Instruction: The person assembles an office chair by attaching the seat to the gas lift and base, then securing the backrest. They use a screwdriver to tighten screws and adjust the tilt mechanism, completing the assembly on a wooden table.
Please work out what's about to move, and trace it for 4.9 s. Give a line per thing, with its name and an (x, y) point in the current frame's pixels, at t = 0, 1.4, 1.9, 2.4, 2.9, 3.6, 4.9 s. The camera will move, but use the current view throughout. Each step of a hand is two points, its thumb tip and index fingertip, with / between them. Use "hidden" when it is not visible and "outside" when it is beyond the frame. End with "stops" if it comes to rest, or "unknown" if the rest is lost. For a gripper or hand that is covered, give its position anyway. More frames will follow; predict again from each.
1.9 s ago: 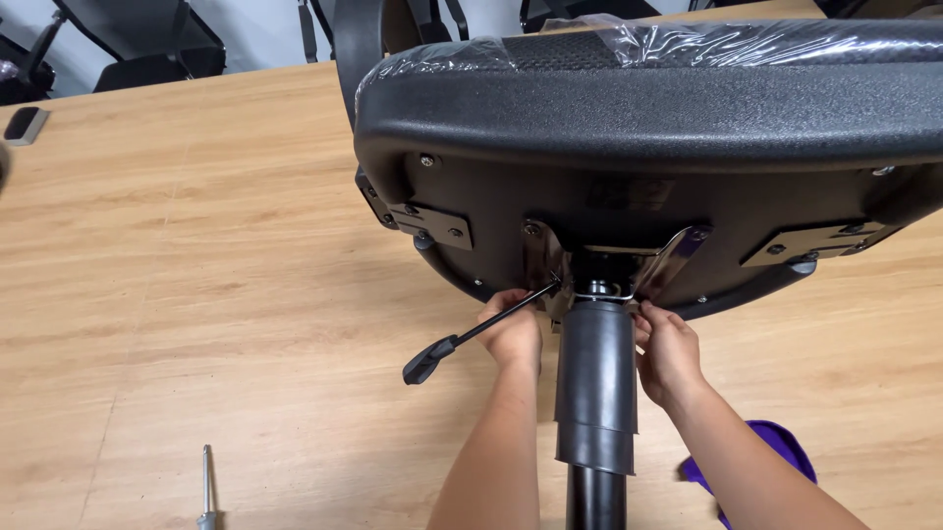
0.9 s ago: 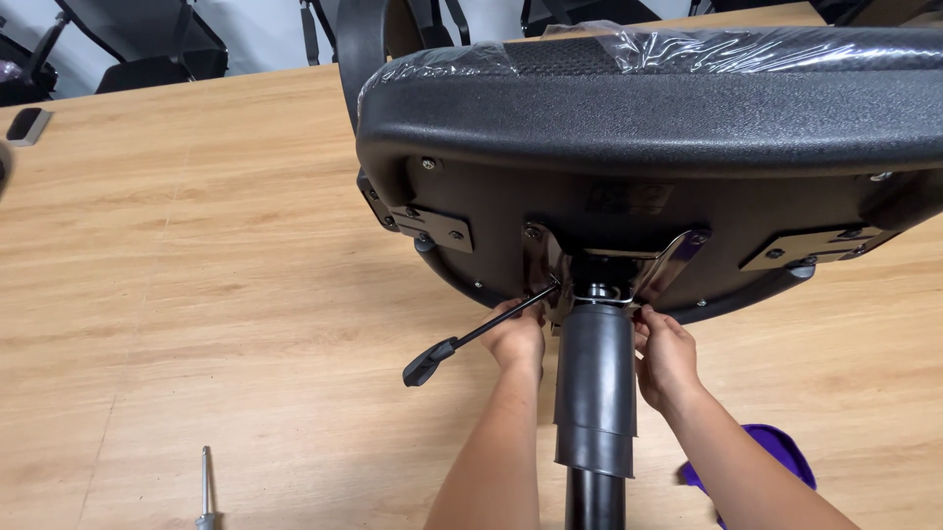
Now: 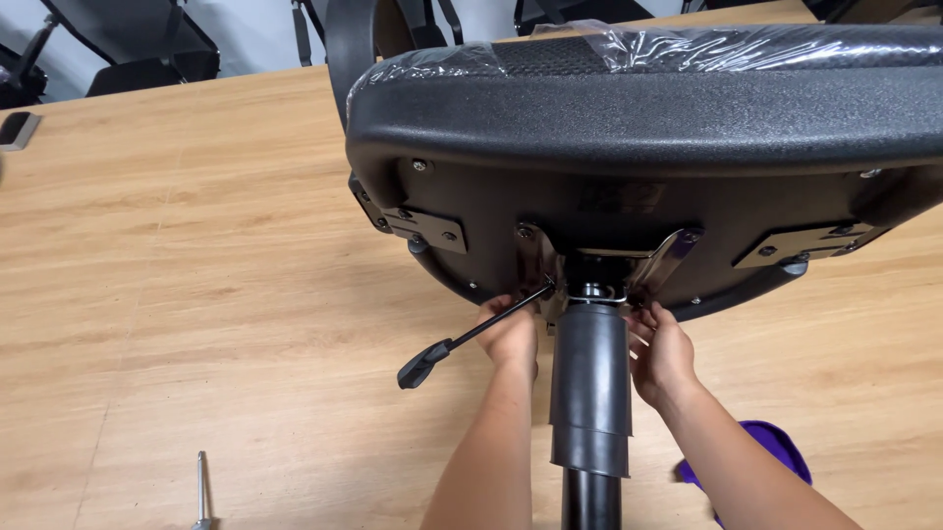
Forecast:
left hand: (529, 301)/(516, 298) (527, 300)/(527, 309) (519, 299)/(535, 308) (521, 296)/(525, 313) (490, 340)/(474, 324) (444, 329)/(440, 329) (516, 307)/(539, 322)
right hand: (653, 306)/(634, 313) (649, 309)/(633, 318) (645, 307)/(625, 318) (634, 297)/(609, 330) (600, 309)/(624, 320) (579, 322)/(606, 318) (562, 316)/(594, 332)

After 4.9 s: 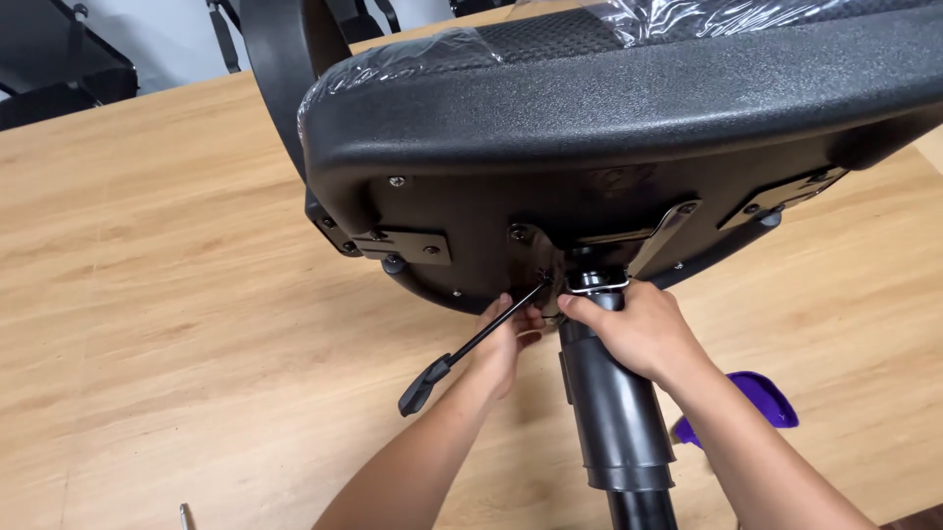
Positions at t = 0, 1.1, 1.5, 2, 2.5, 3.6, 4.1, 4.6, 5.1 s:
blue and grey screwdriver: (187, 520) (187, 520) (187, 520) (187, 520) (187, 520) outside outside (526, 474) (550, 503)
left hand: (508, 297)/(534, 309) (511, 299)/(529, 307) (510, 298)/(530, 311) (511, 301)/(530, 312) (512, 299)/(524, 311) outside (325, 403)/(322, 396) (545, 324)/(533, 322) (537, 322)/(529, 328)
right hand: (566, 303)/(597, 312) (568, 306)/(603, 317) (567, 307)/(602, 314) (568, 310)/(604, 316) (567, 310)/(604, 317) (344, 522)/(341, 472) (340, 500)/(350, 452) (523, 416)/(524, 387) (532, 423)/(521, 389)

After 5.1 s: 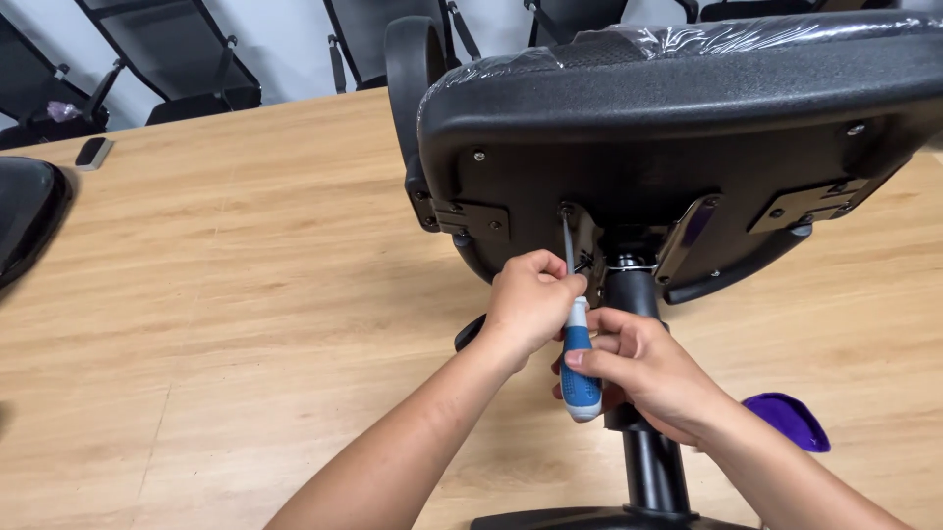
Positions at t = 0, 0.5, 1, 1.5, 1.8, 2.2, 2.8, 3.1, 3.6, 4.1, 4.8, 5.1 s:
blue and grey screwdriver: (576, 314) (571, 321) (572, 324) (560, 321) (553, 314) (564, 316) (588, 301) (582, 299) (566, 316) (547, 306) (559, 298) (571, 296)
left hand: (578, 278)/(571, 284) (581, 275)/(577, 284) (581, 277)/(578, 286) (575, 270)/(573, 279) (574, 260)/(586, 274) (587, 257)/(583, 275) (591, 252)/(598, 273) (590, 256)/(592, 268) (581, 260)/(563, 264) (575, 248)/(566, 259) (583, 257)/(583, 274) (592, 256)/(582, 270)
right hand: (565, 349)/(559, 333) (568, 347)/(557, 324) (568, 352)/(554, 330) (547, 354)/(564, 347) (567, 342)/(550, 344) (553, 341)/(561, 343) (607, 338)/(580, 336) (571, 332)/(565, 337) (533, 360)/(540, 350) (549, 347)/(527, 323) (563, 350)/(554, 335) (569, 356)/(556, 334)

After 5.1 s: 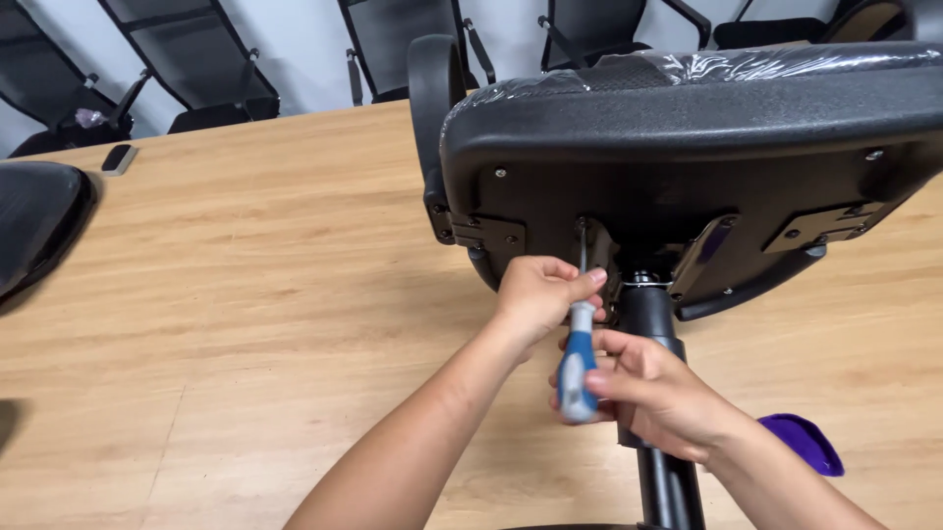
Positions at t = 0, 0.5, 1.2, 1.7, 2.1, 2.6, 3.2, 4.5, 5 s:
blue and grey screwdriver: (582, 318) (582, 319) (574, 318) (579, 323) (582, 324) (607, 305) (599, 328) (599, 320) (701, 345)
left hand: (599, 274)/(588, 288) (591, 267)/(598, 289) (582, 264)/(598, 276) (585, 256)/(596, 271) (586, 260)/(597, 270) (598, 257)/(601, 271) (606, 267)/(609, 295) (593, 269)/(602, 282) (698, 285)/(704, 299)
right hand: (576, 374)/(562, 351) (573, 365)/(573, 340) (565, 369)/(557, 360) (564, 375)/(579, 369) (565, 367)/(584, 352) (622, 330)/(578, 332) (567, 366)/(575, 367) (577, 362)/(582, 355) (671, 398)/(667, 357)

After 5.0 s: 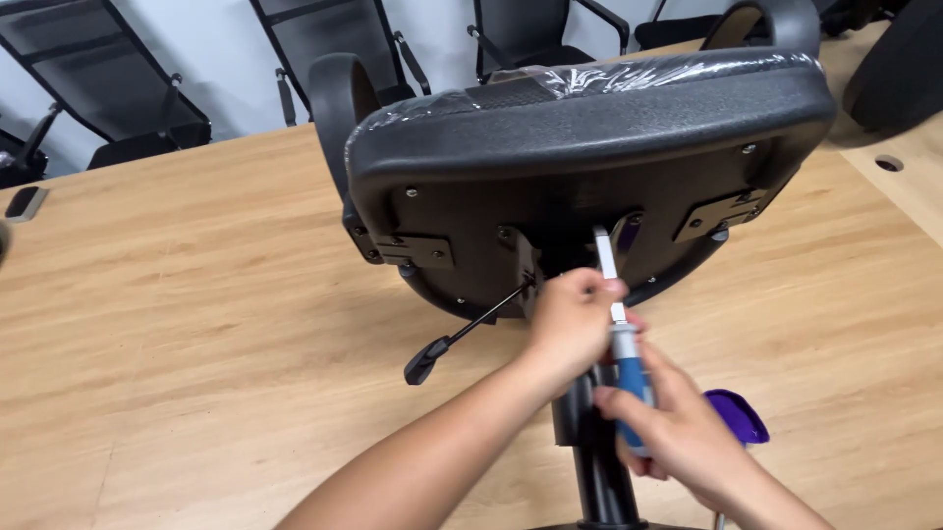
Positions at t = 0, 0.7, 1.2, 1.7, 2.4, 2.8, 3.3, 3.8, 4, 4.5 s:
blue and grey screwdriver: (623, 340) (686, 316) (692, 317) (690, 312) (687, 311) (691, 314) (681, 314) (705, 306) (682, 347) (649, 382)
left hand: (616, 283)/(624, 295) (663, 264)/(678, 277) (660, 273)/(685, 273) (660, 267)/(680, 271) (669, 257)/(682, 272) (667, 256)/(681, 263) (663, 257)/(677, 258) (679, 246)/(683, 266) (669, 282)/(673, 299) (679, 375)/(640, 359)
right hand: (598, 395)/(595, 355) (677, 360)/(679, 332) (683, 355)/(707, 316) (690, 362)/(703, 321) (736, 341)/(686, 334) (745, 347)/(695, 353) (733, 346)/(688, 356) (702, 352)/(677, 361) (691, 374)/(671, 385) (655, 407)/(652, 412)

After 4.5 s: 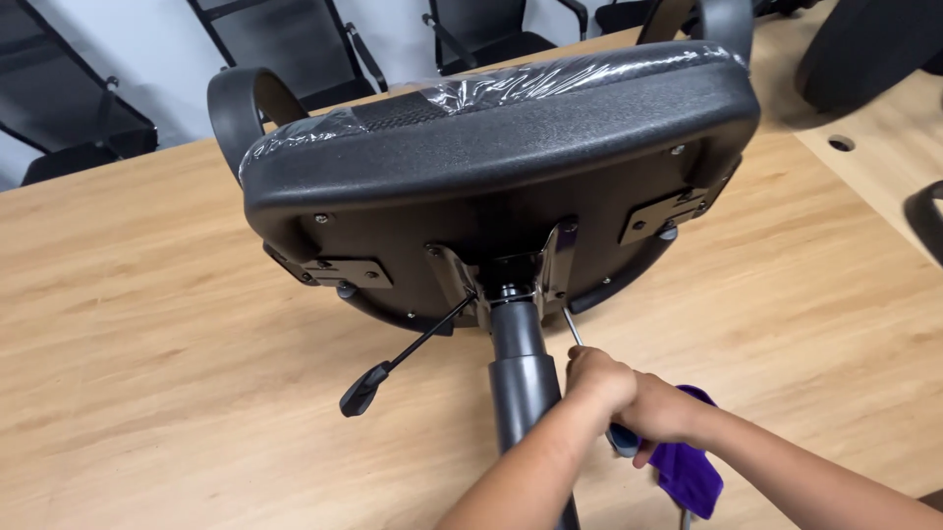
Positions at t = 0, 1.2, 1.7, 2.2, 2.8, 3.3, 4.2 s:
left hand: (623, 371)/(588, 355) (499, 413)/(515, 416) (587, 389)/(596, 390) (600, 377)/(598, 384) (576, 367)/(594, 376) (574, 367)/(599, 374) (578, 363)/(610, 379)
right hand: (598, 406)/(598, 411) (592, 393)/(589, 385) (592, 401)/(592, 393) (593, 431)/(608, 418) (596, 411)/(585, 417) (607, 401)/(590, 408) (582, 425)/(585, 415)

